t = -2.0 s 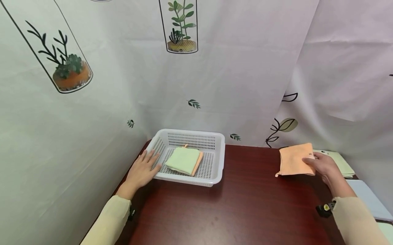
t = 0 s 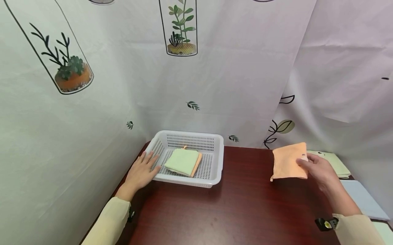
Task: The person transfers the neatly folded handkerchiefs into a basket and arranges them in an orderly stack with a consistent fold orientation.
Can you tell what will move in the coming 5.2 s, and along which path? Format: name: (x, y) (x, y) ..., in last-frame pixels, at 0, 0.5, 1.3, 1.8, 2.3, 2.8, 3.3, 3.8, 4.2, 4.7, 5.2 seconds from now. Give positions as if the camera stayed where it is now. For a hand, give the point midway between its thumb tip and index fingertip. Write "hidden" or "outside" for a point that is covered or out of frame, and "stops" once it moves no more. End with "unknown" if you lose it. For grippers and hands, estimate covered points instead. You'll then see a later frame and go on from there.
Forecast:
folded orange handkerchief: (290, 161) (285, 162) (276, 160) (271, 157) (264, 155) (255, 151) (249, 148) (242, 145) (237, 143) (230, 142) (223, 142)
right hand: (301, 158) (296, 158) (286, 155) (280, 153) (273, 150) (264, 147) (257, 143) (250, 140) (244, 138) (236, 138) (228, 138)

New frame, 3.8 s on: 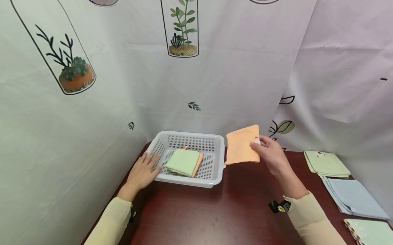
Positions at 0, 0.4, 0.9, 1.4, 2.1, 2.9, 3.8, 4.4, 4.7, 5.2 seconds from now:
folded orange handkerchief: (243, 145) (238, 143) (231, 142) (224, 142) (213, 142) (200, 141) (186, 144) (178, 143) (178, 144) (180, 151)
right hand: (251, 140) (245, 138) (237, 138) (229, 138) (217, 138) (204, 137) (188, 139) (181, 140) (179, 142) (183, 150)

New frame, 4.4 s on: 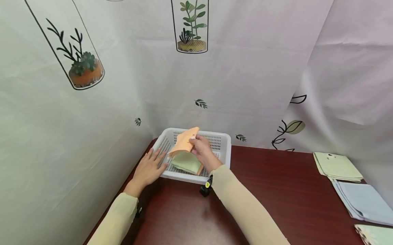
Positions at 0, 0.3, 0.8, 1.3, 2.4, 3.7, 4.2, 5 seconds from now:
folded orange handkerchief: (184, 141) (184, 141) (186, 149) (187, 153) (188, 155) stops
right hand: (187, 138) (186, 140) (189, 148) (196, 151) (200, 150) (227, 136) (242, 138) (264, 141)

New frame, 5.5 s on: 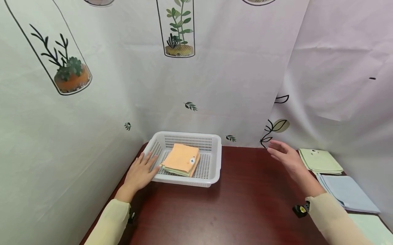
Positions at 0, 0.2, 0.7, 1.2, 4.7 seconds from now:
right hand: (269, 146) (277, 149) (297, 154) (308, 161) unknown

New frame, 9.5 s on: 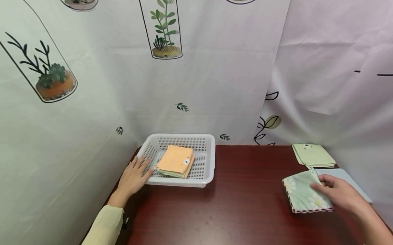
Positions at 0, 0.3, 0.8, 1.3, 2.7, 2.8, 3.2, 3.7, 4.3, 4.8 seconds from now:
green daisy-print handkerchief with checkered trim: (306, 192) (306, 193) (305, 194) (303, 193) (287, 185) (285, 184) (284, 183) (283, 183) (282, 182) (279, 179)
right hand: (314, 185) (313, 186) (312, 186) (310, 186) (292, 179) (291, 179) (289, 178) (288, 178) (286, 177) (283, 173)

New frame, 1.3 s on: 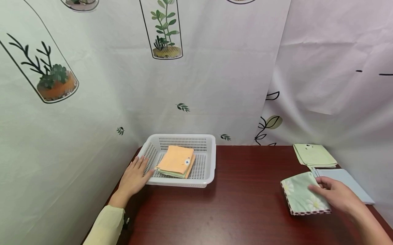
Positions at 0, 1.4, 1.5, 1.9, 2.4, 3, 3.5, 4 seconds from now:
green daisy-print handkerchief with checkered trim: (305, 194) (288, 185) (287, 185) (285, 184) (284, 184) (283, 182) (280, 179) (272, 174)
right hand: (312, 186) (293, 179) (292, 179) (290, 178) (289, 178) (287, 177) (284, 173) (275, 169)

